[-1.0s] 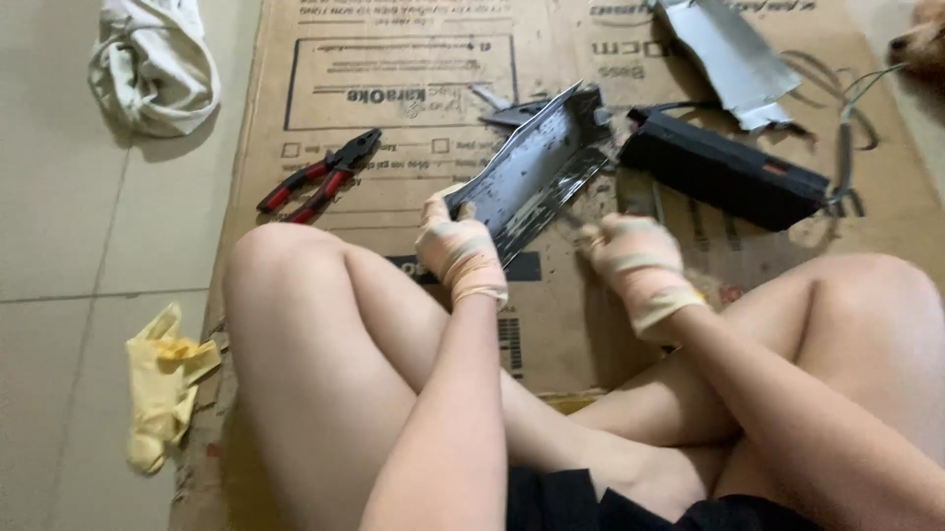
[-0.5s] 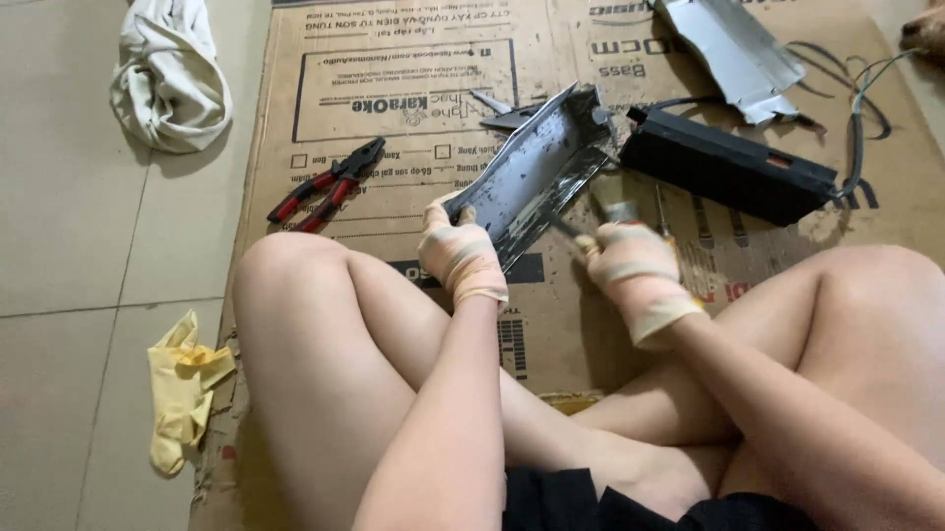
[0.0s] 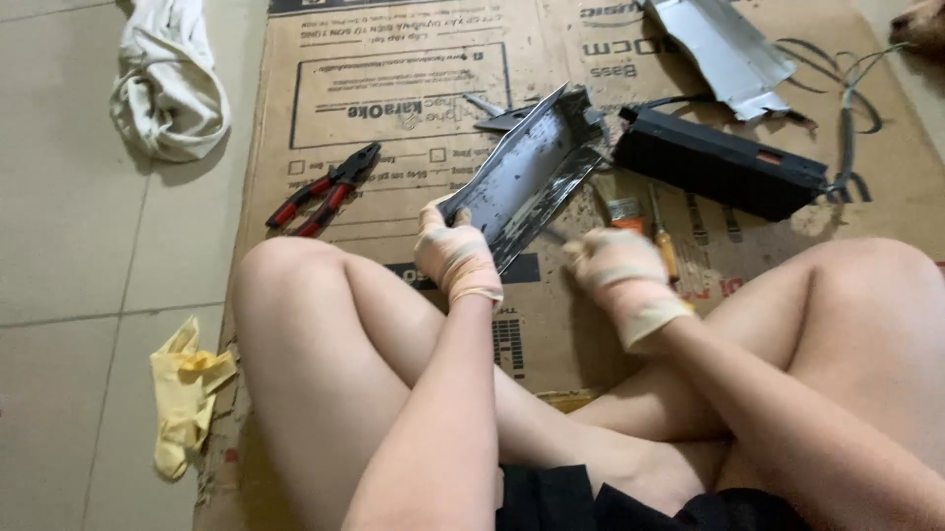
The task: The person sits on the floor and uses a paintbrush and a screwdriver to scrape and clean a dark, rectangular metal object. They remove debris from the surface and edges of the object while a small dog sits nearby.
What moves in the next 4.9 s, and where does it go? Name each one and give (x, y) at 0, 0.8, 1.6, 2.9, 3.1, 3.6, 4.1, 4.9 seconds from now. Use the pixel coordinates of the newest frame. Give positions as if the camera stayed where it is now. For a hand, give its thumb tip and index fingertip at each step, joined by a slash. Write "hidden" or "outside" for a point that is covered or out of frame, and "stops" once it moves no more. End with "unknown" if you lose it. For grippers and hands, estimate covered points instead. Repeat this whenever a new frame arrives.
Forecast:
yellow-handled scraping blade tool: (560, 239) (555, 228) (552, 253) (543, 257) (531, 269) (569, 217) (568, 210) (564, 200)
right hand: (578, 249)/(584, 257) (565, 252)/(572, 260) (569, 270)/(574, 270) (565, 268)/(568, 271) (558, 281)/(558, 286) (579, 246)/(581, 241) (588, 224)/(601, 225) (571, 212)/(592, 221)

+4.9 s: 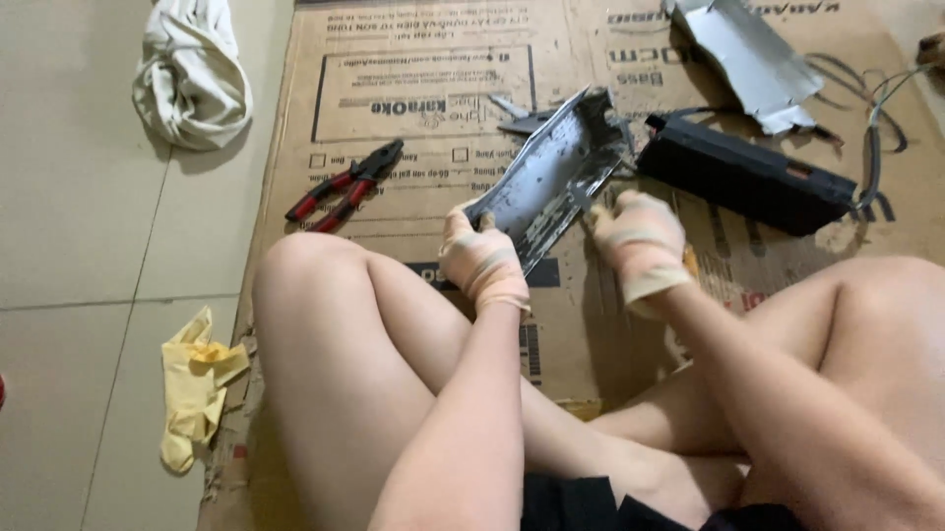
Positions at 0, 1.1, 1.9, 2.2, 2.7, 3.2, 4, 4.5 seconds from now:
yellow-handled scraping blade tool: (585, 202) (569, 244) (582, 234) (561, 252) (567, 259) (553, 257) stops
right hand: (593, 214)/(613, 225) (572, 249)/(586, 254) (592, 247)/(604, 248) (581, 264)/(593, 267) (578, 267)/(588, 267) (565, 263)/(572, 263) (563, 256)/(568, 262) (563, 263)/(575, 272)

